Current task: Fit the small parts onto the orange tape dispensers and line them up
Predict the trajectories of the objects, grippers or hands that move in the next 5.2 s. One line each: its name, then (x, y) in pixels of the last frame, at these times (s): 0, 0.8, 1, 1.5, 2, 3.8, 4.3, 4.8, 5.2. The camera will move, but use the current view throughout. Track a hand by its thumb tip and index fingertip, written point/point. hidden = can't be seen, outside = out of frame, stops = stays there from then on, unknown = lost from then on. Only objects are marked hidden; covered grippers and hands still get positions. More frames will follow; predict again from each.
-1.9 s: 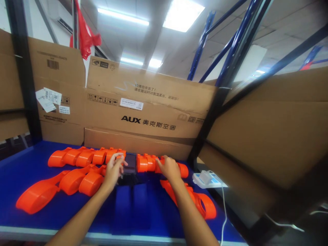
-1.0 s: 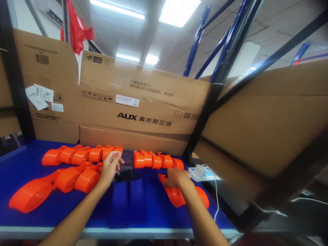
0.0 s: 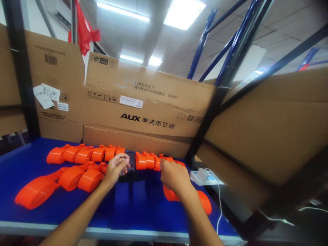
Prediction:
orange tape dispenser: (171, 188) (131, 167) (131, 170) (131, 168) (128, 176) hidden hidden hidden (130, 173)
black roller: hidden (130, 146) (131, 147) (136, 145) (134, 150) hidden hidden hidden (136, 151)
left hand: (129, 159)/(129, 157) (124, 154)/(128, 155) (126, 156)/(130, 154) (133, 148)/(133, 144) (131, 152)/(131, 150) unknown
right hand: (165, 170)/(162, 166) (141, 147)/(138, 150) (139, 154)/(138, 154) (138, 152)/(135, 153) (137, 157)/(133, 160) (118, 177)/(114, 173) (134, 159)/(132, 162) (141, 155)/(140, 150) (140, 157)/(141, 148)

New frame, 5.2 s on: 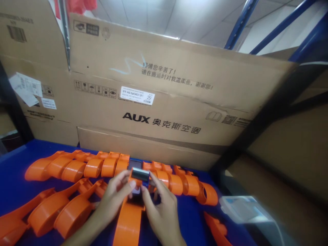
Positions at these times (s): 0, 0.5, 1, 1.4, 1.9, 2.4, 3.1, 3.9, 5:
orange tape dispenser: (129, 215) (126, 225) (127, 230) (128, 229) (130, 232) (127, 229) (127, 235) (119, 231) (124, 237)
blue plastic side plate: (150, 183) (142, 188) (142, 189) (141, 185) (143, 190) (140, 186) (143, 191) (168, 181) hidden
black roller: (140, 175) (134, 180) (134, 180) (132, 178) (133, 182) (132, 179) (134, 184) (127, 178) (134, 187)
left hand: (135, 180)/(137, 173) (137, 183)/(136, 186) (137, 185)/(136, 186) (138, 183)/(137, 182) (140, 187)/(138, 185) (136, 182)/(136, 183) (137, 186)/(139, 186) (129, 177)/(132, 181) (139, 187)/(139, 189)
right hand: (146, 187)/(148, 170) (143, 194)/(143, 174) (143, 194)/(143, 174) (144, 194)/(141, 173) (145, 195)/(143, 175) (144, 195)/(142, 176) (144, 197)/(140, 181) (171, 180)/(169, 186) (143, 201)/(140, 184)

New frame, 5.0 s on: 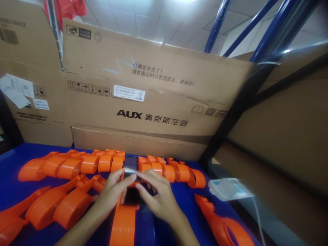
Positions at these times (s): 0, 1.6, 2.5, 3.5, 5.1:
orange tape dispenser: (124, 217) hidden (134, 217) (129, 217) (96, 189)
right hand: (140, 185)/(136, 171) (150, 181)/(153, 186) (147, 173)/(144, 171) (153, 170)/(151, 172) (119, 179)/(118, 181)

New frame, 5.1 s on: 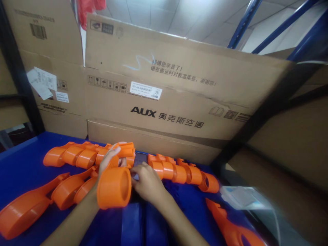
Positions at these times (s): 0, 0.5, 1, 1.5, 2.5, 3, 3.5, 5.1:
orange tape dispenser: (115, 182) (145, 182) (210, 219) stops
orange tape dispenser: (194, 174) (194, 174) (194, 174) (194, 174) (189, 172) (197, 167) (145, 191) (143, 206)
blue plastic side plate: hidden hidden hidden hidden hidden (198, 154) (153, 159) (157, 171)
black roller: hidden hidden hidden hidden hidden hidden (145, 154) (149, 165)
left hand: (119, 146)/(123, 149) (139, 158)/(133, 151) (134, 155)/(132, 150) (133, 160)/(132, 163) (147, 187)/(145, 189) (150, 181)/(147, 185) (140, 161)/(140, 157) (148, 170)/(148, 163)
right hand: (131, 174)/(130, 176) (146, 193)/(145, 171) (203, 211)/(203, 205) (203, 190)/(202, 180) (196, 178)/(190, 166) (204, 177)/(200, 160) (153, 207)/(144, 179) (157, 179)/(157, 187)

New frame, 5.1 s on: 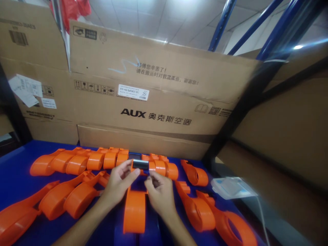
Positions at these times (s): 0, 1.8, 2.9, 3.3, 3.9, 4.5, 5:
orange tape dispenser: (135, 205) (111, 187) (132, 211) (133, 211) (132, 208) (132, 213) (133, 213)
blue plastic side plate: (148, 170) (126, 148) (146, 173) (146, 174) (143, 169) (145, 176) (145, 174)
black roller: (140, 165) (117, 146) (138, 169) (138, 169) (134, 166) (136, 170) (137, 169)
left hand: (139, 169)/(139, 163) (114, 151)/(116, 154) (142, 172)/(141, 169) (143, 171)/(141, 170) (141, 168)/(139, 167) (143, 175)/(141, 172) (140, 168)/(141, 171)
right hand: (148, 178)/(148, 185) (124, 195)/(119, 196) (146, 179)/(144, 167) (146, 179)/(140, 170) (146, 179)/(141, 165) (147, 182)/(143, 166) (146, 180)/(145, 170)

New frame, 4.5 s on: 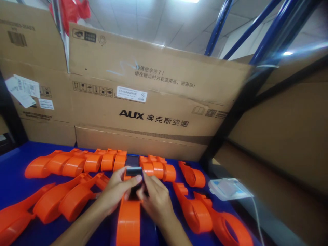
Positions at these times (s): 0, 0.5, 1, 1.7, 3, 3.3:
orange tape dispenser: (129, 215) (130, 214) (122, 215) (124, 217) (106, 189) hidden
blue plastic side plate: (142, 178) (142, 175) (161, 171) hidden hidden hidden
left hand: (141, 176)/(139, 174) (138, 169)/(139, 172) (133, 166)/(133, 171) (137, 170)/(137, 174) (107, 148)/(112, 150) unknown
right hand: (144, 184)/(141, 167) (144, 181)/(142, 171) (161, 171)/(157, 172) (156, 175)/(152, 170) (127, 198)/(131, 196) (126, 197)/(130, 194)

